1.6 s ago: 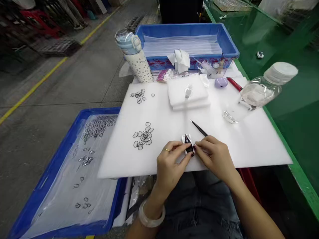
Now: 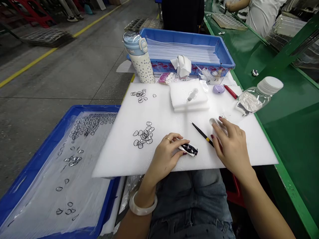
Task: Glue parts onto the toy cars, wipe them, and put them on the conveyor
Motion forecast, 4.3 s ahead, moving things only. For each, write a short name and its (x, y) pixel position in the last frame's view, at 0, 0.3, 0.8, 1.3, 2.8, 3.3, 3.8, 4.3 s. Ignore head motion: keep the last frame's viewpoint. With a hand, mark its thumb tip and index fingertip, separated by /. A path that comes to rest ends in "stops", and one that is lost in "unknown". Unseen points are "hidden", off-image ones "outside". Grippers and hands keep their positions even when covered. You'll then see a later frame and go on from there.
black and white toy car: (188, 149) (188, 149) (238, 142) hidden hidden hidden hidden hidden
black and white toy car: (255, 73) (255, 73) (255, 73) (255, 73) (292, 147) (189, 152) (197, 161) (198, 155)
white wiping cloth: (215, 124) (228, 129) stops
glue syringe: (192, 95) (192, 95) (192, 95) (192, 95) (192, 95) (192, 95) (204, 112) (233, 141)
left hand: (182, 149)/(190, 142) (182, 149)/(190, 142) (178, 149)/(182, 136) (180, 149)/(185, 143) (185, 154)/(193, 145) (182, 157)/(189, 149) (199, 164)/(200, 146) (204, 158)/(200, 148)
right hand: (214, 139)/(209, 130) (199, 157)/(192, 150) (237, 147)/(242, 133) (285, 129)/(289, 125) (275, 144)/(286, 143) (191, 110)/(192, 101) (202, 110)/(202, 115) (254, 131)/(228, 154)

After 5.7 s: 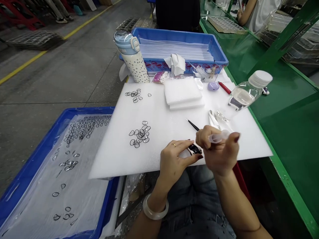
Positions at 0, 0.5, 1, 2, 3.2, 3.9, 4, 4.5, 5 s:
black and white toy car: (193, 149) (190, 148) (189, 143) stops
white wiping cloth: (218, 120) (218, 125) (215, 120) (268, 133) (218, 144) (218, 151) (203, 152) (206, 169) (188, 152)
glue syringe: (217, 138) (190, 88) stops
small black-rimmed clear window piece: hidden hidden hidden hidden (165, 143) (154, 142) (172, 145) (192, 153) (181, 155)
left hand: (200, 154)/(196, 143) (191, 154)/(195, 141) (162, 142)/(166, 137) (172, 136)/(170, 131) (164, 142)/(165, 139) (151, 142)/(158, 143) (166, 146)/(175, 146) (194, 156)/(194, 148) (182, 156)/(183, 152)
right hand: (253, 120)/(219, 146) (222, 110)/(217, 113) (215, 115)/(215, 119) (301, 123)/(284, 136) (213, 144)/(212, 145) (214, 146)/(213, 148) (203, 152)/(201, 156) (194, 154)/(194, 162) (194, 157)/(186, 154)

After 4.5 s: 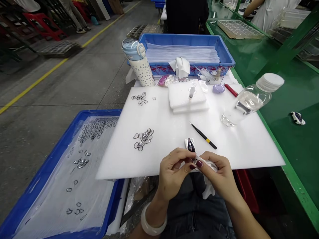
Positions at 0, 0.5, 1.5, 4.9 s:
white wiping cloth: (208, 178) (189, 160) (203, 182) (257, 112)
clear bottle with white cap: (251, 100) (251, 100) (251, 100) (274, 87)
small black-rimmed clear window piece: (193, 160) (180, 162) (189, 165) (136, 125)
left hand: (195, 164)/(195, 155) (182, 163)/(183, 159) (193, 167)/(194, 160) (165, 152)/(170, 151)
right hand: (195, 161)/(195, 169) (195, 165)/(186, 162) (191, 162)/(200, 173) (293, 84)/(284, 87)

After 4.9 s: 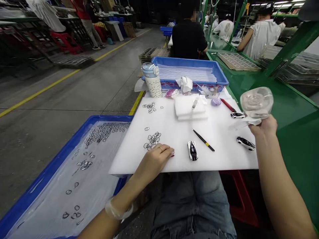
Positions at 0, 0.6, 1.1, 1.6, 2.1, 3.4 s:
white wiping cloth: (248, 123) (258, 100) (185, 151) (183, 154) (191, 155) (196, 148)
clear bottle with white cap: (257, 104) (234, 108) stops
small black-rimmed clear window piece: hidden (184, 148) (181, 153) stops
left hand: (171, 153)/(175, 152) (185, 148)/(187, 146) (186, 153)/(185, 151) (185, 155)/(182, 151) (186, 154)/(184, 151) (181, 156)/(181, 153)
right hand: (271, 102)/(265, 104) (272, 81)/(269, 92) (190, 156)/(184, 153) (190, 161)/(184, 157) (193, 160)/(187, 157) (198, 150)/(193, 151)

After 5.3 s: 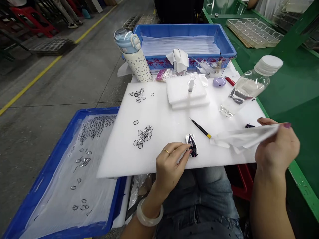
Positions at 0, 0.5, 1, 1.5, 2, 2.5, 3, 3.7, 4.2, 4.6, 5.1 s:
black and white toy car: (192, 145) (193, 145) (192, 145) (191, 148) (293, 135) (318, 163) stops
black and white toy car: (250, 127) (250, 127) (250, 127) (250, 127) (250, 127) (246, 132) (187, 156) (189, 150) stops
white wiping cloth: (244, 138) (206, 144) (219, 143) (207, 119) stops
glue syringe: (191, 87) (191, 87) (191, 87) (191, 87) (191, 87) (191, 87) (193, 86) (219, 135) (214, 136) (215, 138) (220, 138)
left hand: (188, 149)/(192, 146) (189, 149)/(192, 140) (188, 149)/(191, 139) (198, 156)/(193, 137) (182, 148)/(185, 142) (186, 149)/(187, 138) (193, 161)/(190, 146) (198, 153)/(192, 141) (197, 152)/(192, 142) (197, 151)/(192, 141) (198, 155)/(192, 143)
right hand: (277, 123)/(263, 129) (201, 145)/(201, 147) (197, 145)/(200, 148) (211, 132)/(208, 123) (287, 137)/(295, 130) (238, 137)/(239, 123) (190, 88)/(192, 89) (257, 113)/(221, 147) (244, 115)/(217, 146) (249, 117)/(216, 148) (254, 99)/(213, 136)

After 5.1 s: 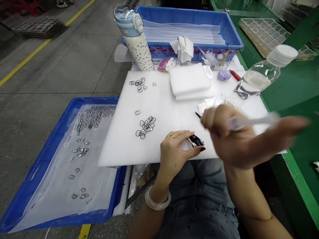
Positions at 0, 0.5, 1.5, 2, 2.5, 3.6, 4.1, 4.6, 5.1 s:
white wiping cloth: (209, 104) (225, 123) (248, 150) (214, 159) outside (259, 116) (275, 81) (186, 143) (207, 133)
glue syringe: (238, 123) (202, 73) stops
clear bottle with white cap: (259, 78) (259, 78) (259, 78) (259, 78) (259, 78) (272, 90) (253, 81) stops
small black-rimmed clear window piece: hidden hidden hidden hidden hidden hidden (186, 135) (182, 145) (188, 139)
left hand: (202, 146)/(196, 134) (193, 144)/(193, 130) (246, 128)/(227, 139) (205, 138)/(205, 141) (142, 121)/(144, 120) (174, 135)/(180, 138) (187, 138)/(190, 136) (186, 144)/(187, 141) (188, 141)/(187, 136)

